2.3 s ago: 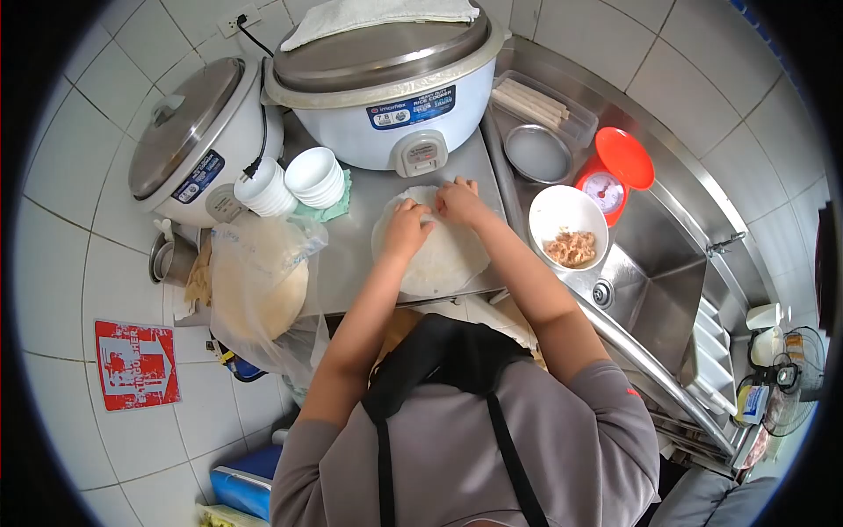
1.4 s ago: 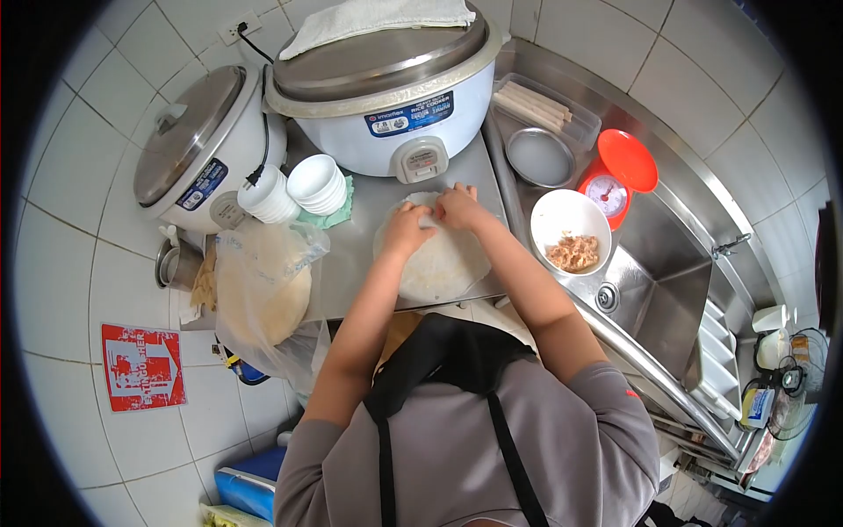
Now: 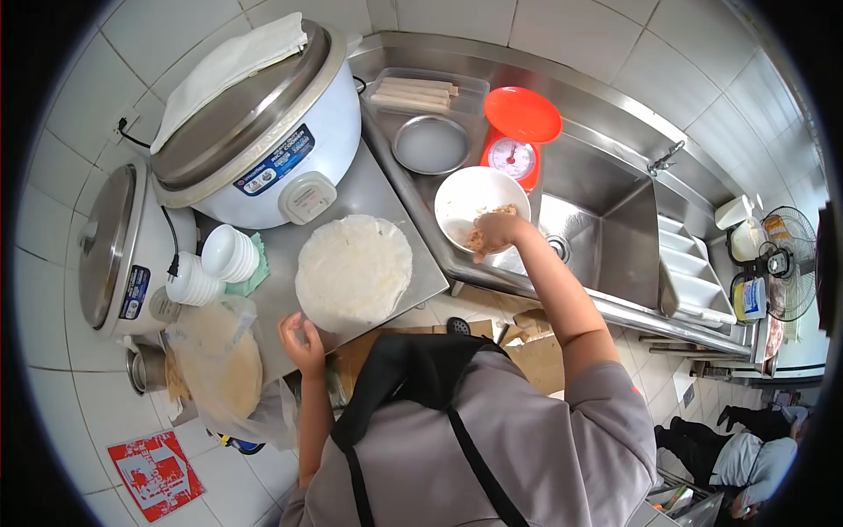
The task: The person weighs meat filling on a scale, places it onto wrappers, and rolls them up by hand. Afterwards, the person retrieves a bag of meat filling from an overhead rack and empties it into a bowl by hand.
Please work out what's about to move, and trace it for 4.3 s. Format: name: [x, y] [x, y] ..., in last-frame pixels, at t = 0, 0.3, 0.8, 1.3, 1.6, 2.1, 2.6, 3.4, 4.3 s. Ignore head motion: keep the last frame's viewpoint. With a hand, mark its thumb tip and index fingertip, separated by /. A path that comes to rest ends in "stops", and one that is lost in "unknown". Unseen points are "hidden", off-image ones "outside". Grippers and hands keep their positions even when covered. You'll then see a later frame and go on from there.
portion of meat filling: hidden [490, 243] [491, 206] [517, 115] stops
right hand: [478, 265]/[487, 238] [475, 263]/[475, 245] [486, 207]/[475, 206] [518, 117]/[515, 116] [526, 91]/[519, 84] [476, 218]/[471, 212] [495, 233]/[497, 223] [497, 240]/[491, 232] [525, 99]/[525, 97]

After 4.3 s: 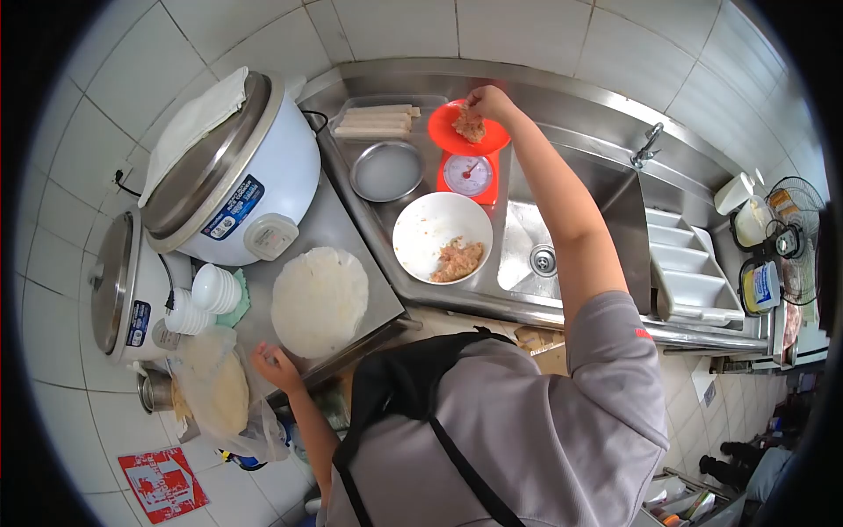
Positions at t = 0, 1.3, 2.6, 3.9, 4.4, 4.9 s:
portion of meat filling: [469, 129] [469, 129] [469, 129] [421, 126] [300, 316] [306, 313]
left hand: [272, 349]/[263, 344] [272, 348]/[263, 344] [271, 348]/[265, 344] [271, 349]/[264, 344] [284, 318]/[277, 302] [296, 308]/[296, 303]
right hand: [468, 110]/[468, 108] [435, 268]/[437, 259] [476, 104]/[472, 104] [407, 118]/[403, 118] [305, 315]/[294, 314] [318, 306]/[308, 303]

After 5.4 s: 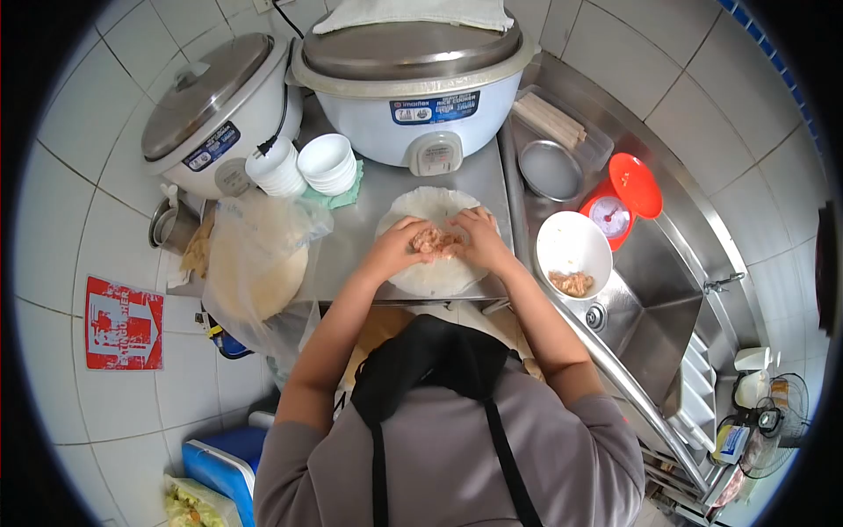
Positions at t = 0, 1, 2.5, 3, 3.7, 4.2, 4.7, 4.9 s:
portion of meat filling: [436, 242] [408, 244] [446, 243] [457, 240] [431, 243] stops
left hand: [431, 249]/[430, 231] [402, 255]/[404, 236] [460, 248]/[462, 233] [470, 255]/[473, 220] [422, 252]/[424, 232] [399, 255]/[398, 239] [414, 251]/[415, 230] [417, 254]/[420, 234]
right hand: [448, 248]/[448, 225] [412, 254]/[419, 240] [465, 255]/[468, 236] [479, 250]/[479, 233] [438, 251]/[439, 234] [407, 251]/[408, 240] [436, 253]/[440, 242] [442, 253]/[446, 241]

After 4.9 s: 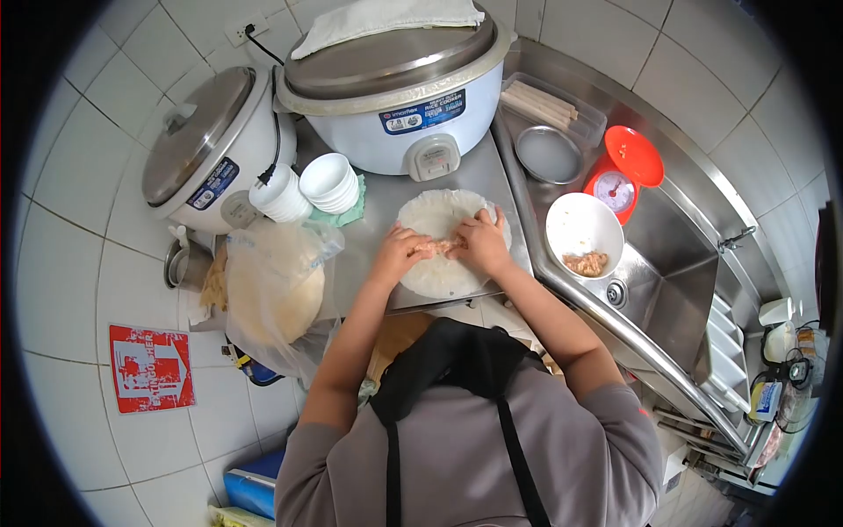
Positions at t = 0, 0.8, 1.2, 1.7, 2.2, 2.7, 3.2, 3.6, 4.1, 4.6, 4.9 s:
round spring roll wrapper: [449, 244] [449, 244] [449, 244] [452, 242] [448, 223] [448, 216] [447, 223] [446, 226] [452, 225] [447, 231] [447, 230]
portion of meat filling: [444, 246] [462, 243] [463, 239] [459, 241] hidden hidden hidden hidden hidden hidden hidden
left hand: [430, 257]/[429, 238] [473, 258]/[473, 227] [469, 254]/[470, 227] [462, 283]/[461, 267] [428, 225]/[419, 218] [429, 200]/[421, 203] [418, 180]/[431, 206] [426, 185]/[438, 208] [449, 231]/[444, 223] [431, 260]/[424, 242] [432, 259]/[427, 241]
right hand: [454, 253]/[457, 241] [487, 256]/[486, 237] [498, 246]/[497, 231] [494, 280]/[491, 274] [481, 205]/[481, 200] [428, 235]/[426, 231] [414, 257]/[412, 246] [439, 253]/[438, 240] [457, 247]/[455, 235] [474, 248]/[469, 234] [478, 245]/[475, 228]

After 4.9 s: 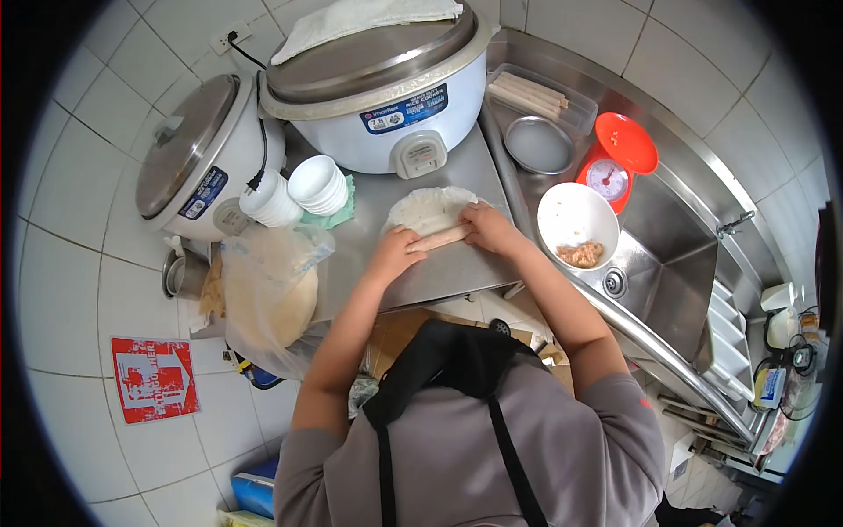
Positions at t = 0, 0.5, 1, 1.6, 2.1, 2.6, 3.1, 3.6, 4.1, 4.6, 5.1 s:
round spring roll wrapper: [437, 227] [431, 225] [434, 219] [433, 210] [439, 222] [436, 226] [432, 228] [428, 229] [427, 230] [435, 227] [430, 218]
left hand: [423, 256]/[417, 239] [393, 237]/[391, 227] [420, 232]/[420, 223] [437, 223]/[436, 207] [431, 241]/[428, 222] [396, 257]/[390, 243] [393, 258]/[385, 242] [392, 259]/[385, 243] [389, 259]/[375, 236] [419, 244]/[417, 227] [420, 231]/[420, 218]
right hand: [468, 240]/[465, 224] [470, 216]/[470, 213] [450, 219]/[449, 216] [445, 210]/[443, 205] [463, 228]/[456, 216] [529, 159]/[547, 164] [404, 240]/[414, 223] [404, 229]/[428, 210] [427, 219]/[440, 215] [454, 229]/[450, 216] [445, 217]/[443, 211]

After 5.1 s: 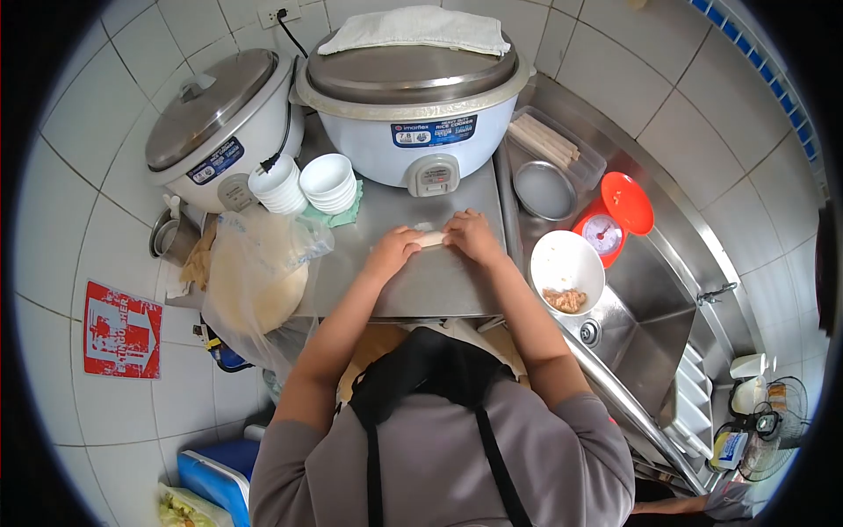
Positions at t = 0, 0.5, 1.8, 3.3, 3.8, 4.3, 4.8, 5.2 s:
round spring roll wrapper: [431, 238] [436, 221] [464, 259] [419, 238] [449, 254] [438, 217] [443, 236] [440, 262]
left hand: [420, 248]/[422, 237] [427, 234]/[425, 213] [500, 263]/[486, 257] [385, 151]/[394, 168] [445, 232]/[472, 261] [466, 184]/[462, 197] [476, 221]/[479, 211] [480, 250]/[481, 239]
right hand: [446, 240]/[445, 235] [462, 227]/[455, 202] [493, 247]/[475, 223] [430, 280]/[414, 262] [497, 226]/[476, 210] [474, 207]/[465, 181] [478, 216]/[463, 204] [480, 239]/[459, 236]

